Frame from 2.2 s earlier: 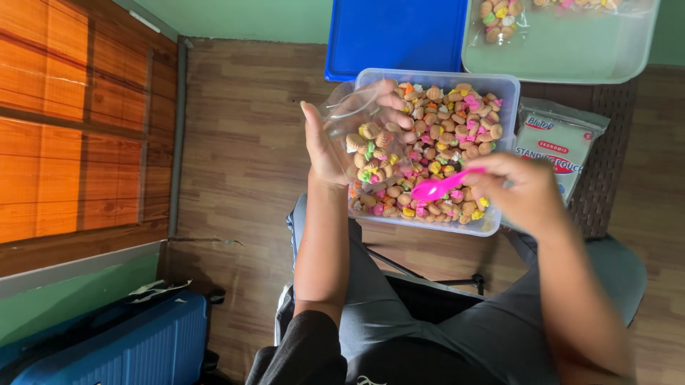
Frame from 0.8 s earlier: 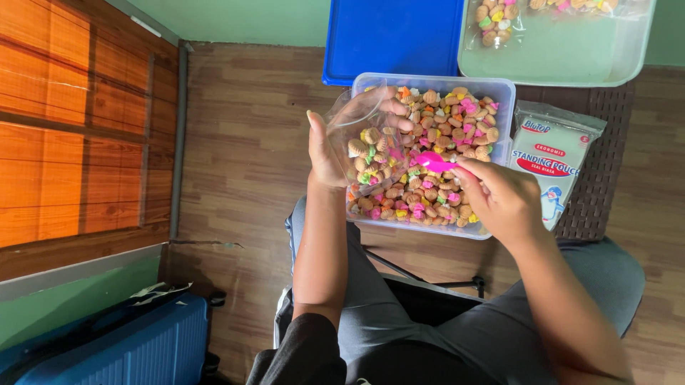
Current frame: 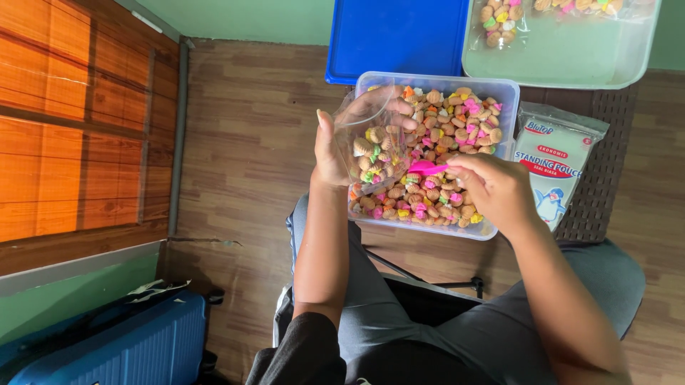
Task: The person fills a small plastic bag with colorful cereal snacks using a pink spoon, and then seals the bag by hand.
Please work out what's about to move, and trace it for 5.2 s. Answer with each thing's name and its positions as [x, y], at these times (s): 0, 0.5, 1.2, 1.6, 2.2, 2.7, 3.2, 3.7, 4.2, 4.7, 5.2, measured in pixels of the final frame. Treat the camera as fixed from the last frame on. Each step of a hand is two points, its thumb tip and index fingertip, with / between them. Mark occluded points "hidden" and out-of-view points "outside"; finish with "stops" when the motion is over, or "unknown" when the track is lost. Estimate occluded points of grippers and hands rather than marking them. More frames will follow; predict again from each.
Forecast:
pink plastic spoon: [435, 169] [445, 169] [512, 103] [511, 88] [465, 110] [527, 127] [469, 158] [456, 166] [450, 164] [447, 164] [497, 134]
small clear plastic bag of snacks: [372, 141] [375, 141] [392, 155] [396, 159] [397, 164] [388, 157] [384, 154] [383, 145] stops
left hand: [313, 115]/[399, 90] [318, 111]/[400, 89] [366, 117]/[435, 110] [371, 125]/[436, 119] [380, 126]/[438, 131] [354, 118]/[430, 112] [348, 112]/[415, 109] [330, 96]/[408, 90] [329, 100]/[408, 85] [332, 105]/[401, 84] [362, 117]/[415, 93]
right hand: [455, 164]/[448, 166] [475, 153]/[473, 143] [567, 89]/[579, 80] [572, 70]/[583, 60] [512, 94]/[523, 81] [596, 136]/[619, 123] [491, 152]/[494, 135] [475, 157]/[477, 145] [473, 148]/[474, 141] [472, 146]/[474, 141] [541, 120]/[548, 109]

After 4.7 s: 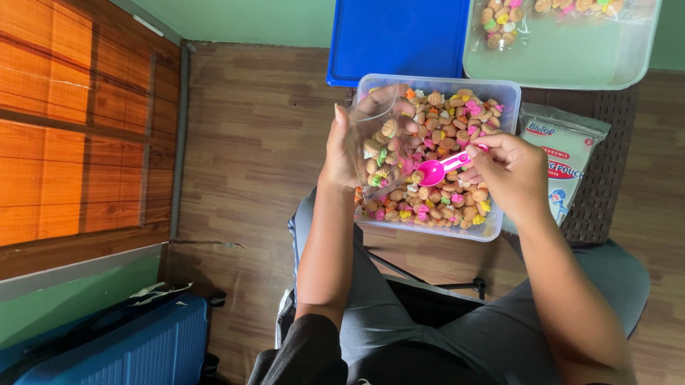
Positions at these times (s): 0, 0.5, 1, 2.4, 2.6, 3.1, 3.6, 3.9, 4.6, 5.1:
pink plastic spoon: [447, 165] [496, 135] [480, 78] [540, 111] [513, 131] [466, 160] [456, 168] [454, 169] [495, 72] [420, 111]
small clear plastic bag of snacks: [382, 144] [387, 146] [401, 159] [398, 160] [392, 156] [391, 155] [392, 155] [392, 156] [400, 160] [398, 167]
left hand: [333, 107]/[401, 85] [363, 119]/[415, 94] [378, 126]/[436, 121] [369, 115]/[436, 123] [362, 112]/[429, 114] [358, 109]/[427, 110] [356, 106]/[427, 110] [356, 105]/[427, 109] [372, 114]/[436, 119] [371, 116]/[431, 116]
right hand: [472, 147]/[474, 142] [541, 121]/[548, 110] [533, 47]/[537, 32] [604, 109]/[627, 98] [552, 126]/[562, 114] [486, 154]/[484, 139] [476, 156]/[470, 147] [479, 151]/[475, 141] [551, 46]/[562, 29] [459, 91]/[460, 70]

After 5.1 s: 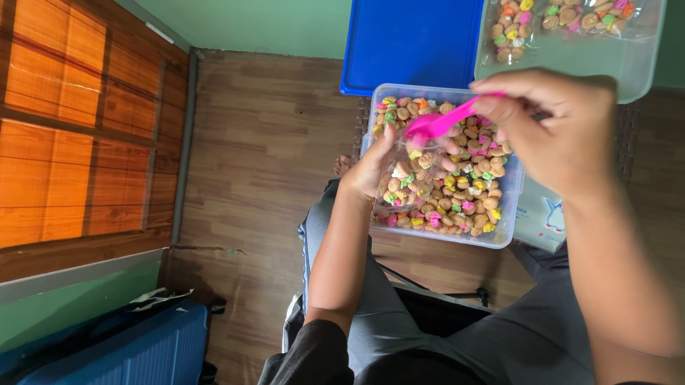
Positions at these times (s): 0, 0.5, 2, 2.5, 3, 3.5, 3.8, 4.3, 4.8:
pink plastic spoon: [449, 120] [437, 140] [526, 245] stops
small clear plastic bag of snacks: [411, 174] [410, 178] [493, 314] [482, 309] [481, 316] [491, 315] [491, 312] [501, 309] [500, 312]
left hand: [386, 124]/[444, 126] [386, 134]/[450, 144] [527, 295]/[542, 257] [487, 292]/[486, 283] [487, 298]/[488, 289] [482, 289]/[485, 285] [488, 287]/[491, 284] [497, 298]/[498, 290] [495, 295]/[495, 293]
right hand: [476, 102]/[479, 82] [466, 123]/[459, 108] [526, 280]/[523, 267] [492, 281]/[496, 274] [492, 285]/[495, 275] [505, 288]/[507, 275] [509, 293]/[516, 277] [527, 290]/[530, 277] [523, 293]/[526, 279]

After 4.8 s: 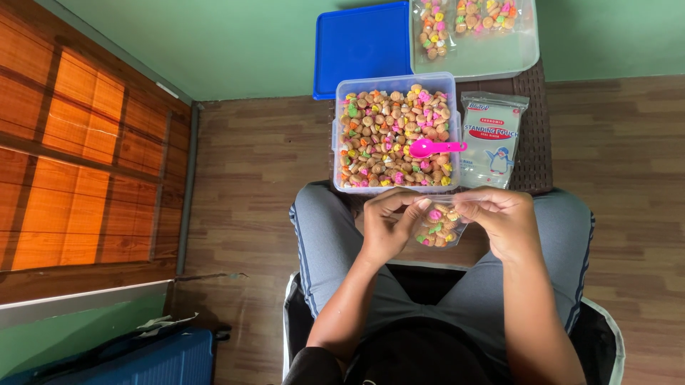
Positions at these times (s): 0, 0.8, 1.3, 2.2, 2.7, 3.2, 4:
small clear plastic bag of snacks: [439, 221] [438, 226] [438, 224] [439, 225] [441, 226] [436, 231] [436, 235]
left hand: [428, 202]/[428, 201] [429, 207]/[427, 209] [433, 211]/[436, 216] [434, 218]/[436, 223] [439, 229]/[433, 214] [428, 218]/[428, 219] [433, 224]/[433, 224]
right hand: [456, 204]/[458, 195] [434, 223]/[439, 206] [435, 225]/[440, 213] [440, 228]/[445, 219] [438, 229]/[443, 214] [436, 234]/[440, 220] [439, 234]/[440, 222]

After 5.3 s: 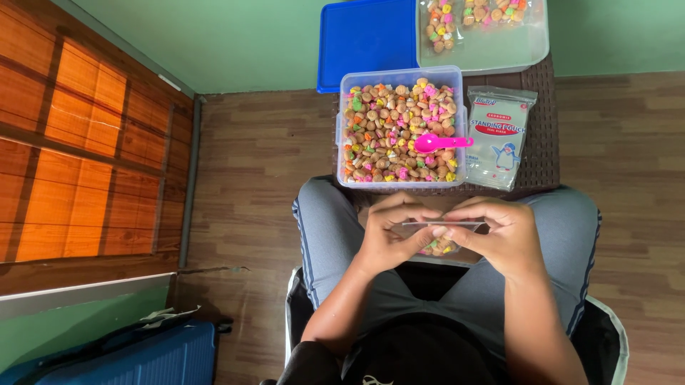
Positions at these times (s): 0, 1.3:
left hand: [441, 229]/[436, 215] [443, 211]/[445, 211]
right hand: [441, 236]/[447, 220] [454, 220]/[454, 209]

